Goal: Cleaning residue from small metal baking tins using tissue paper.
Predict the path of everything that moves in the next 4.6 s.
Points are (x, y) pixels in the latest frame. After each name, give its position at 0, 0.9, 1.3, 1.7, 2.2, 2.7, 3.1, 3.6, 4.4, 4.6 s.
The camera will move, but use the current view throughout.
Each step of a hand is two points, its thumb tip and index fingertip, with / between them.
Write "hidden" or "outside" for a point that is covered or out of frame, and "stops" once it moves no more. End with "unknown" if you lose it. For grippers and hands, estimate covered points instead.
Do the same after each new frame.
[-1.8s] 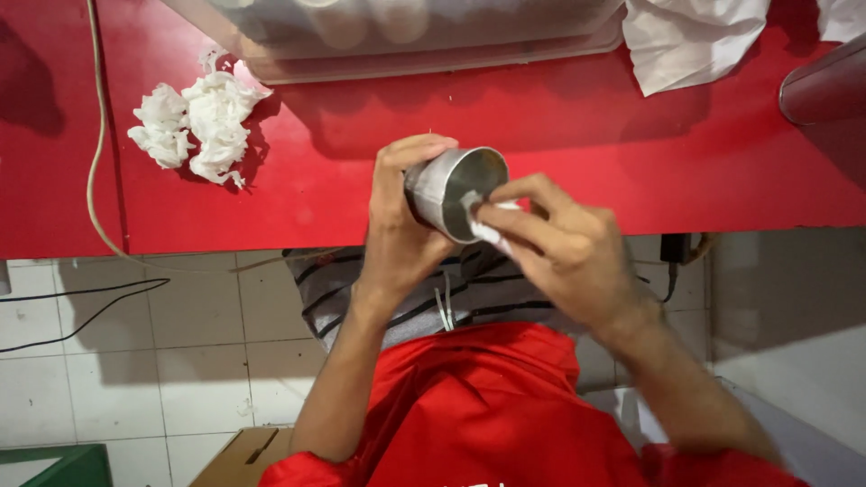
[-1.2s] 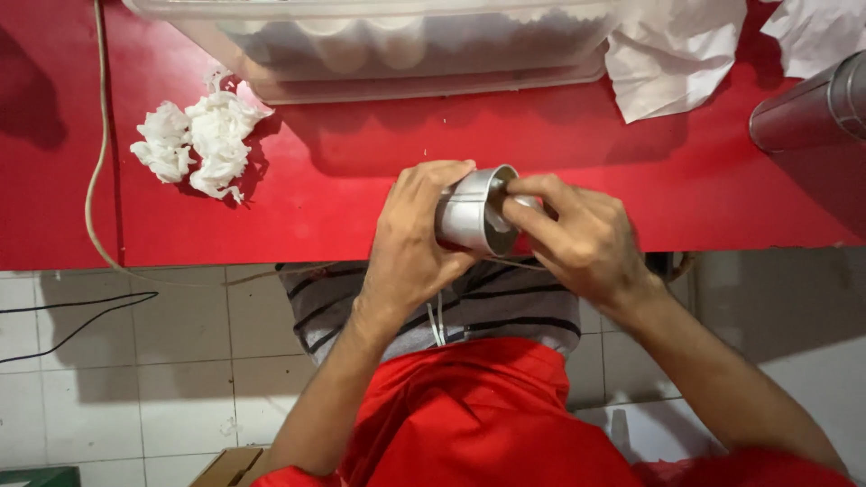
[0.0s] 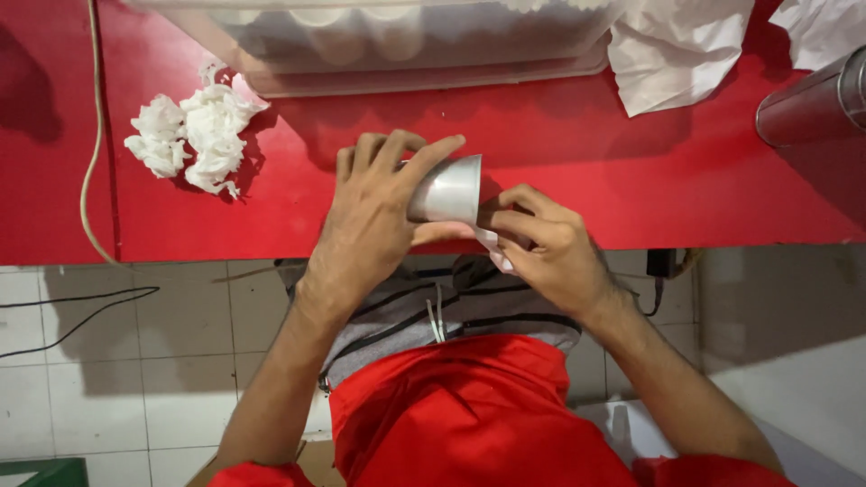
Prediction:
small metal baking tin: (438, 189) (442, 202) (443, 206) (443, 200) (439, 207) (439, 211) (435, 210) (433, 213) (439, 200) (450, 203)
white tissue paper: (492, 248) (479, 231) (487, 260) (484, 228) (480, 232) (481, 270) (474, 232) (483, 253) stops
left hand: (472, 231)/(455, 140) (418, 177)/(454, 165) (412, 178)/(456, 167) (414, 179)/(452, 164) (406, 175)/(451, 171) (403, 178)/(450, 174) (397, 174)/(445, 174) (395, 181)/(444, 174) (416, 146)/(423, 146) (443, 153)/(441, 152)
right hand: (501, 245)/(485, 229) (494, 195)/(493, 213) (452, 229)/(482, 241) (499, 196)/(488, 196) (486, 198)/(491, 218) (449, 240)/(456, 241) (483, 213)/(476, 215) (479, 232)/(470, 220) (472, 237)/(470, 229) (472, 237)/(466, 219)

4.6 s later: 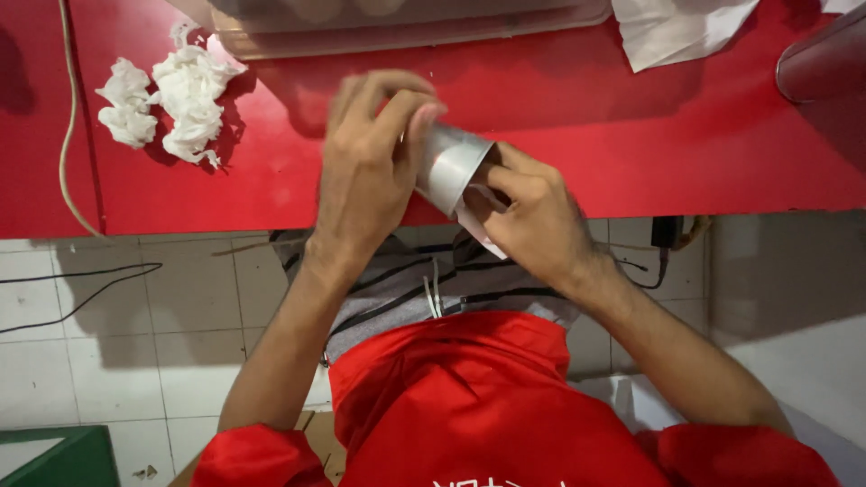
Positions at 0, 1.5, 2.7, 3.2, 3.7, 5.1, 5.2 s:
small metal baking tin: (444, 165) (457, 153) (410, 182) (428, 211) (423, 207) (424, 224) (412, 220)
white tissue paper: (478, 223) (500, 207) (589, 192) (479, 214) (472, 244) (464, 256) (463, 257)
left hand: (435, 109)/(434, 108) (425, 117)/(456, 120) (351, 136)/(406, 139) (378, 175)/(433, 160) (360, 168)/(435, 161) (370, 178)/(427, 181) (356, 175)/(410, 177)
right hand: (470, 203)/(463, 183) (486, 173)/(502, 185) (569, 183)/(587, 147) (495, 222)/(484, 202) (479, 226)/(470, 221) (476, 258)/(459, 244) (478, 269)/(454, 255)

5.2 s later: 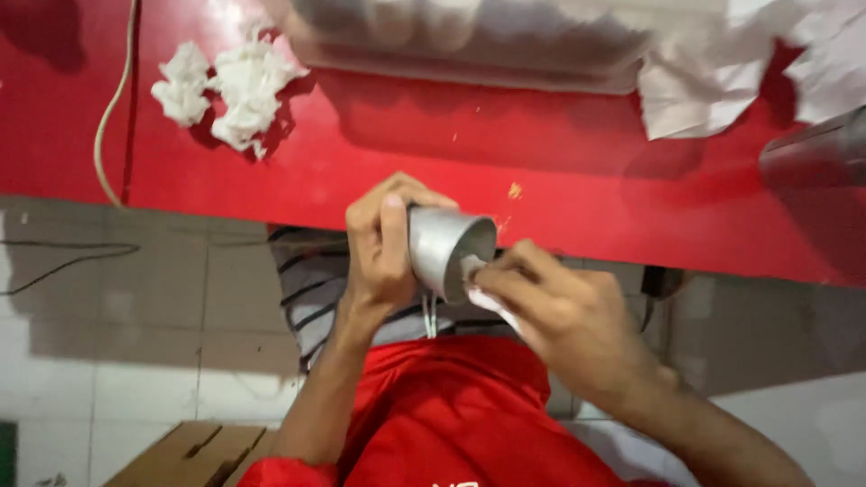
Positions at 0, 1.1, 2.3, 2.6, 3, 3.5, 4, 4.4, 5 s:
small metal baking tin: (445, 250) (403, 255) (425, 261) (426, 255) (442, 254) (453, 263) (453, 263) (465, 265) (429, 261)
white tissue paper: (484, 289) (445, 309) (445, 322) (454, 318) (462, 322) (472, 328) (484, 334) (494, 318) hidden
left hand: (403, 203)/(446, 212) (351, 202)/(417, 209) (374, 240)/(432, 219) (375, 236)/(433, 217) (392, 224)/(444, 217) (407, 225)/(460, 221) (394, 231)/(462, 218) (407, 254)/(467, 218) (363, 234)/(430, 205)
right hand: (496, 302)/(478, 287) (453, 311)/(440, 275) (448, 274)/(451, 291) (447, 286)/(453, 292) (472, 277)/(477, 285) (474, 275)/(490, 288) (476, 300)/(452, 278) (474, 294)/(441, 260) (476, 268)/(479, 283)

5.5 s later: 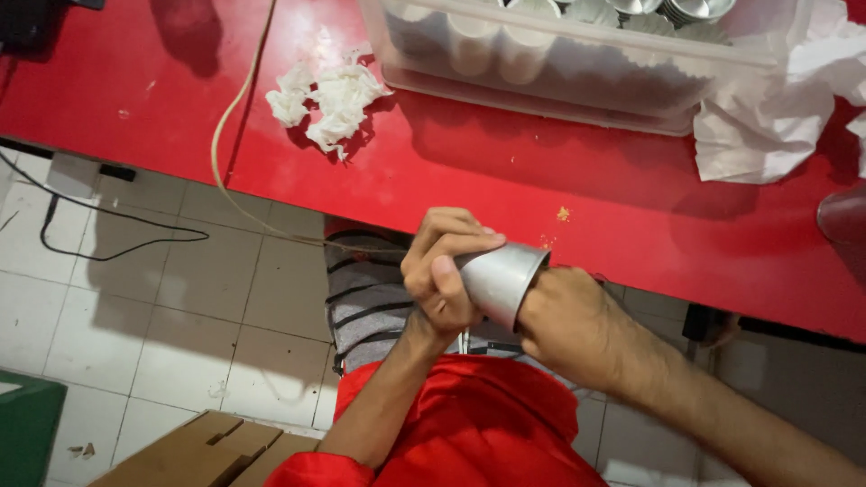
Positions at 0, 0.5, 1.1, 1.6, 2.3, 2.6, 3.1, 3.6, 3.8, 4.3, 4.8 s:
small metal baking tin: (498, 281) (509, 278) (483, 277) (468, 275) (464, 276) (464, 280) (472, 287) (479, 284) (455, 278) (463, 288) (470, 284)
white tissue paper: hidden hidden hidden hidden (464, 334) (474, 349) (470, 359) (465, 298) (462, 274) hidden hidden
left hand: (441, 259)/(503, 239) (451, 238)/(512, 236) (433, 231)/(485, 240) (421, 238)/(472, 244) (407, 252)/(459, 254) (411, 252)/(461, 257) (419, 253)/(471, 261) (419, 249)/(473, 252) (392, 242)/(446, 242) (399, 262)/(459, 258) (417, 256)/(462, 256)
right hand: (508, 339)/(541, 326) (528, 326)/(530, 331) (516, 321)/(502, 314) (479, 309)/(489, 309) (472, 310)/(458, 326) (475, 316)/(467, 323) (476, 324)/(475, 317) (489, 327)/(498, 326) (503, 320)/(485, 294) (479, 319)/(467, 307) (477, 321)/(472, 313)

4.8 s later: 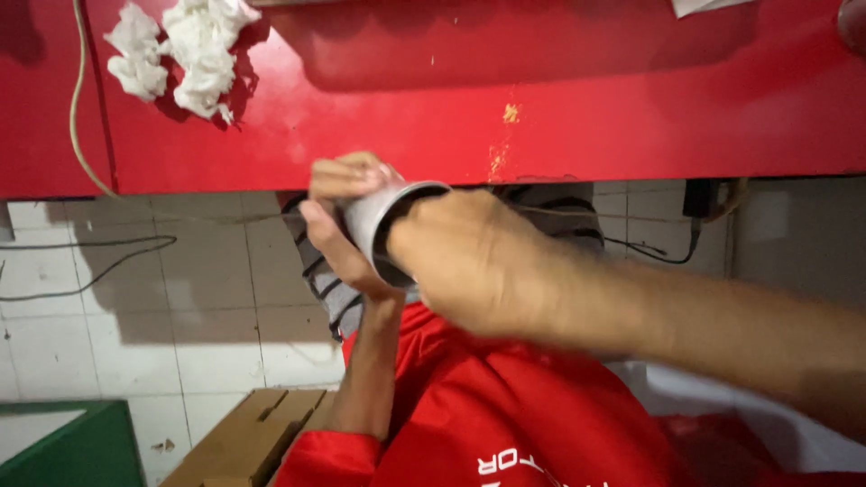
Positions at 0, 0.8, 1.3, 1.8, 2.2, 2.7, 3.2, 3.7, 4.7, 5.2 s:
small metal baking tin: (391, 227) (440, 216) (458, 222) (466, 207) (461, 213) (431, 228) (383, 251) (386, 224) (282, 216) (337, 233)
white tissue paper: hidden (465, 279) (510, 324) (513, 285) (499, 281) (477, 276) (435, 272) (437, 266) (438, 213) (457, 205)
left hand: (309, 214)/(373, 194) (373, 142)/(431, 165) (403, 242)/(423, 161) (392, 173)/(445, 163) (390, 193)/(439, 168) (345, 231)/(402, 174) (329, 235)/(382, 179) (305, 216)/(360, 158) (217, 243)/(235, 158) (390, 259)/(323, 196)
right hand: (419, 264)/(416, 253) (486, 288)/(500, 268) (476, 290)/(460, 256) (472, 315)/(490, 257) (447, 335)/(444, 250) (431, 308)/(453, 280) (480, 319)/(435, 281) (470, 292)/(443, 278) (456, 233)/(434, 232) (462, 219)/(440, 223)

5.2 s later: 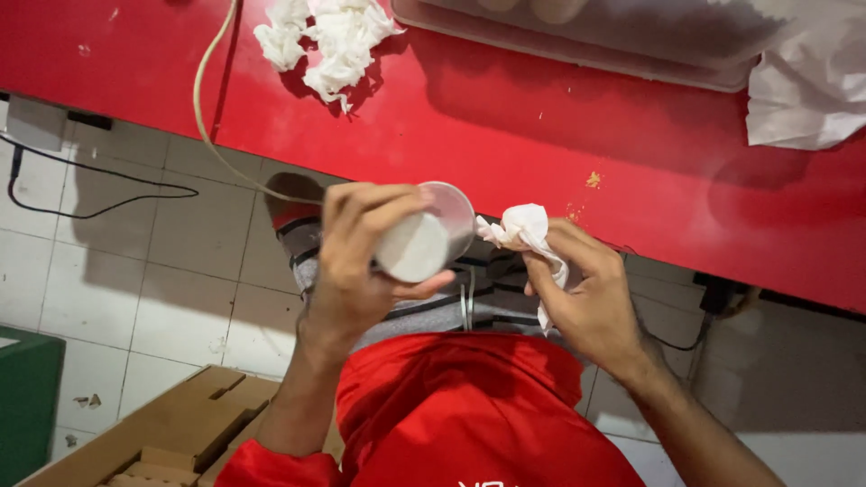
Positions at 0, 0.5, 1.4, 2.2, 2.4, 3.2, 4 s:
small metal baking tin: (425, 233) (413, 236) (447, 232) (468, 243) (493, 265) (480, 153) (478, 180)
white tissue paper: (526, 239) (553, 250) (628, 275) (538, 265) (539, 288) (575, 254) (647, 238)
left hand: (461, 269)/(427, 198) (344, 247)/(378, 170) (373, 193)/(434, 169) (492, 302)/(454, 208) (536, 308)/(526, 237) (514, 179)/(512, 106) (402, 121)/(480, 118)
right hand: (526, 253)/(509, 251) (549, 263)/(540, 257) (607, 296)/(656, 278) (527, 257)/(511, 231) (531, 253)/(499, 242) (581, 254)/(557, 220) (632, 256)/(678, 233)

